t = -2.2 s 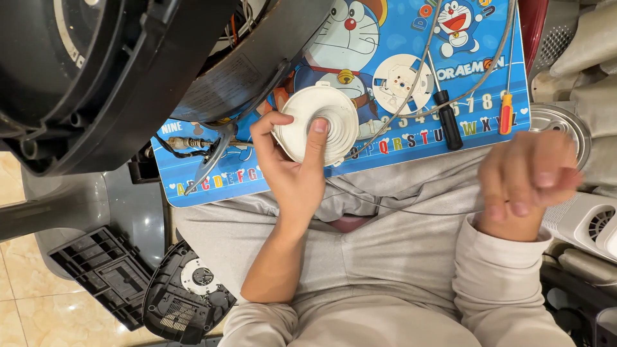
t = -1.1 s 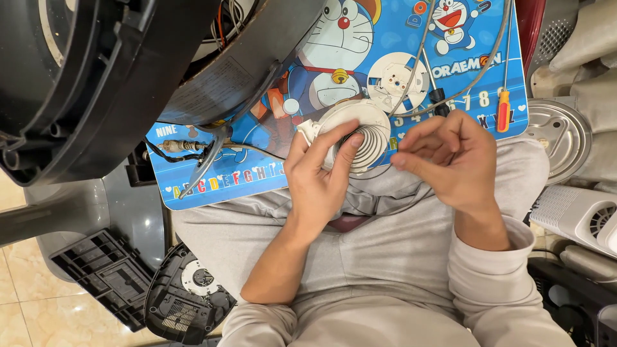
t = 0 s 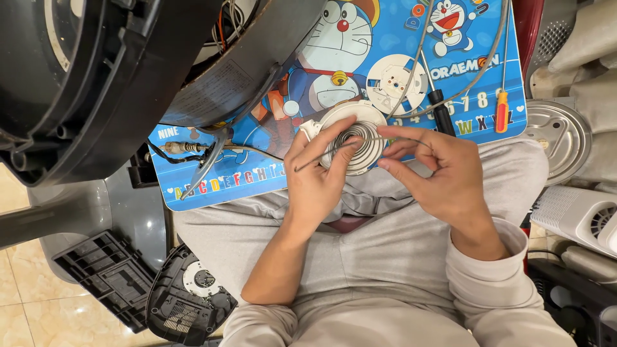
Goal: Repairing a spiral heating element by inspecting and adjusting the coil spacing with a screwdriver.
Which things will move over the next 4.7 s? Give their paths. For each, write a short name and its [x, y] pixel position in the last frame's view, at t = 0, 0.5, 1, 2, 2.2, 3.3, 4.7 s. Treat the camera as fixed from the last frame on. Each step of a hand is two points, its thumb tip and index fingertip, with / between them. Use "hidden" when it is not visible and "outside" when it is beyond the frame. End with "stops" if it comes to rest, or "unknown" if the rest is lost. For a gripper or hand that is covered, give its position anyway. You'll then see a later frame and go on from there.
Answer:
white round housing with spiral metal coil: [351, 137] [352, 138] [343, 132] [321, 126] [319, 126] [340, 133] [378, 150]
left hand: [358, 140]/[351, 119] [364, 138]/[356, 115] [352, 136]/[341, 114] [329, 129]/[314, 109] [328, 128]/[313, 110] [350, 136]/[339, 122] [387, 154]/[383, 140]
right hand: [382, 159]/[435, 179] [374, 157]/[422, 178] [457, 126]/[466, 132] [467, 125]/[478, 97] [519, 106]/[524, 76] [594, 115]/[594, 92] [394, 133]/[395, 130]

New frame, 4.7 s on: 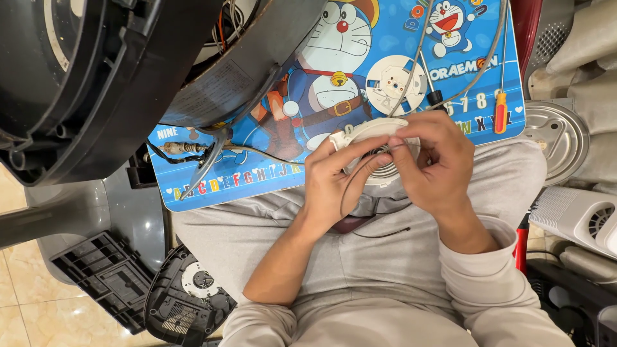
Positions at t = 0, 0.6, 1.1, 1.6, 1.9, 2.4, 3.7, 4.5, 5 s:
white round housing with spiral metal coil: [379, 150] [369, 144] [338, 129] [369, 146] [377, 153] [383, 162] [374, 152] [341, 131] [346, 135]
left hand: [388, 154]/[384, 140] [375, 144]/[368, 134] [349, 131]/[321, 117] [385, 146]/[368, 122] [390, 151]/[383, 131] [395, 158]/[387, 126] [388, 150]/[366, 151] [351, 127]/[326, 146] [351, 132]/[322, 155]
right hand: [395, 133]/[396, 130] [400, 140]/[421, 119] [420, 129]/[421, 109] [398, 132]/[391, 124] [397, 133]/[391, 128] [397, 127]/[389, 128] [394, 132]/[375, 128] [338, 214]/[341, 187] [342, 216]/[354, 146]

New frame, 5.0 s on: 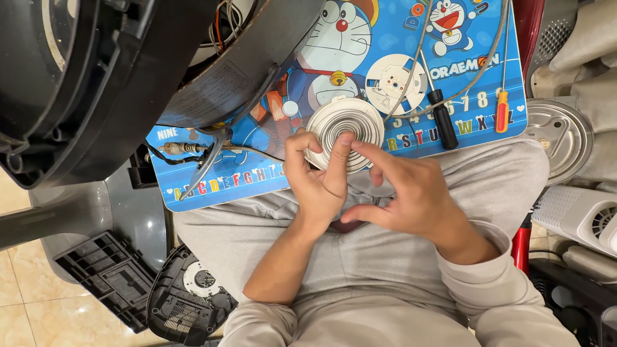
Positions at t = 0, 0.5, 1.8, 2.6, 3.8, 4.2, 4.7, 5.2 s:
white round housing with spiral metal coil: [345, 135] [352, 139] [357, 131] [353, 131] [346, 130] [341, 124] [340, 125] [336, 124]
left hand: [350, 132]/[321, 155] [348, 136]/[324, 154] [354, 140]/[337, 145] [349, 135]/[334, 118] [352, 135]/[334, 110] [344, 132]/[326, 111] [336, 133]/[317, 113] [339, 132]/[319, 116]
right hand: [341, 216]/[353, 146] [352, 189]/[355, 139] [355, 181]/[353, 135] [370, 150]/[360, 124] [355, 165]/[358, 127] [362, 160]/[362, 147] [360, 158]/[376, 137] [369, 154]/[359, 141]

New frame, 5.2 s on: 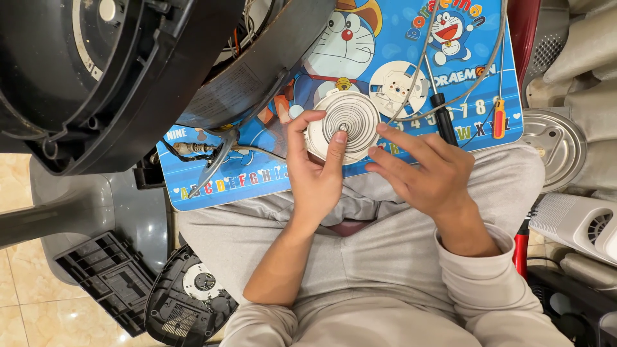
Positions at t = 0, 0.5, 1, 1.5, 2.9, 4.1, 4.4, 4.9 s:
left hand: [346, 134]/[327, 118] [337, 133]/[314, 116] [337, 135]/[319, 119] [342, 132]/[323, 122] [343, 137]/[324, 119] [338, 137]/[313, 115] [336, 135]/[311, 116] [353, 140]/[335, 124]
right hand: [374, 157]/[366, 143] [396, 161]/[392, 161] [415, 264]/[443, 250] [569, 319]/[591, 319] [488, 135]/[516, 120] [450, 115]/[430, 93] [503, 101]/[484, 75] [419, 129]/[472, 118]

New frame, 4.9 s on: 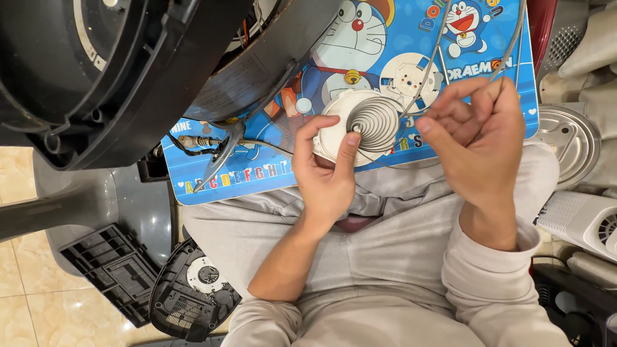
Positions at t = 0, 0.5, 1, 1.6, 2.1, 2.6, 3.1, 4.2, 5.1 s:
white round housing with spiral metal coil: [356, 126] [361, 128] [364, 130] [363, 129] [361, 128] [365, 128] [356, 124] [374, 136] [375, 137]
left hand: [356, 138]/[338, 121] [360, 137]/[342, 119] [362, 142]/[346, 123] [362, 140]/[345, 121] [359, 138]/[343, 118] [362, 139]/[347, 119] [354, 135]/[335, 115] [372, 145]/[349, 113] [377, 140]/[349, 132]
right hand: [424, 127]/[480, 116] [417, 133]/[474, 138] [405, 126]/[459, 141] [406, 120]/[447, 131] [402, 131]/[456, 129] [395, 130]/[440, 128] [452, 110]/[449, 92] [401, 115]/[399, 106] [402, 115]/[407, 109]

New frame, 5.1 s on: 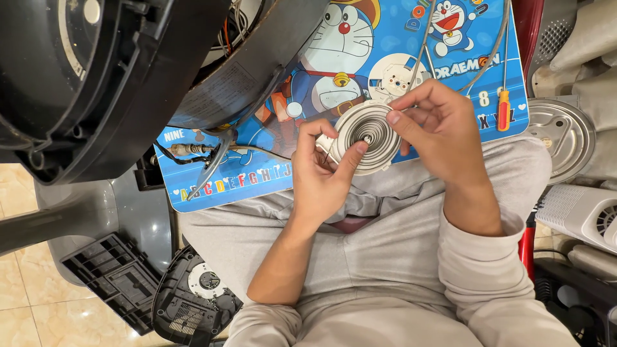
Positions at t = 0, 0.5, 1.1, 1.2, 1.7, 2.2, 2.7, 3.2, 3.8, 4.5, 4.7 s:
left hand: [365, 141]/[337, 134] [375, 145]/[347, 136] [368, 143]/[344, 140] [363, 140]/[341, 138] [361, 139]/[338, 138] [362, 139]/[342, 133] [364, 142]/[346, 132] [366, 147]/[350, 137] [361, 143]/[348, 135] [366, 144]/[354, 135] [365, 143]/[353, 136]
right hand: [391, 115]/[396, 109] [382, 112]/[393, 109] [373, 111]/[396, 109] [370, 110]/[391, 114] [368, 112]/[367, 112] [380, 107]/[374, 109] [390, 103]/[402, 97] [384, 116]/[386, 107] [371, 107]/[376, 112] [374, 113]/[359, 124] [374, 111]/[354, 119]

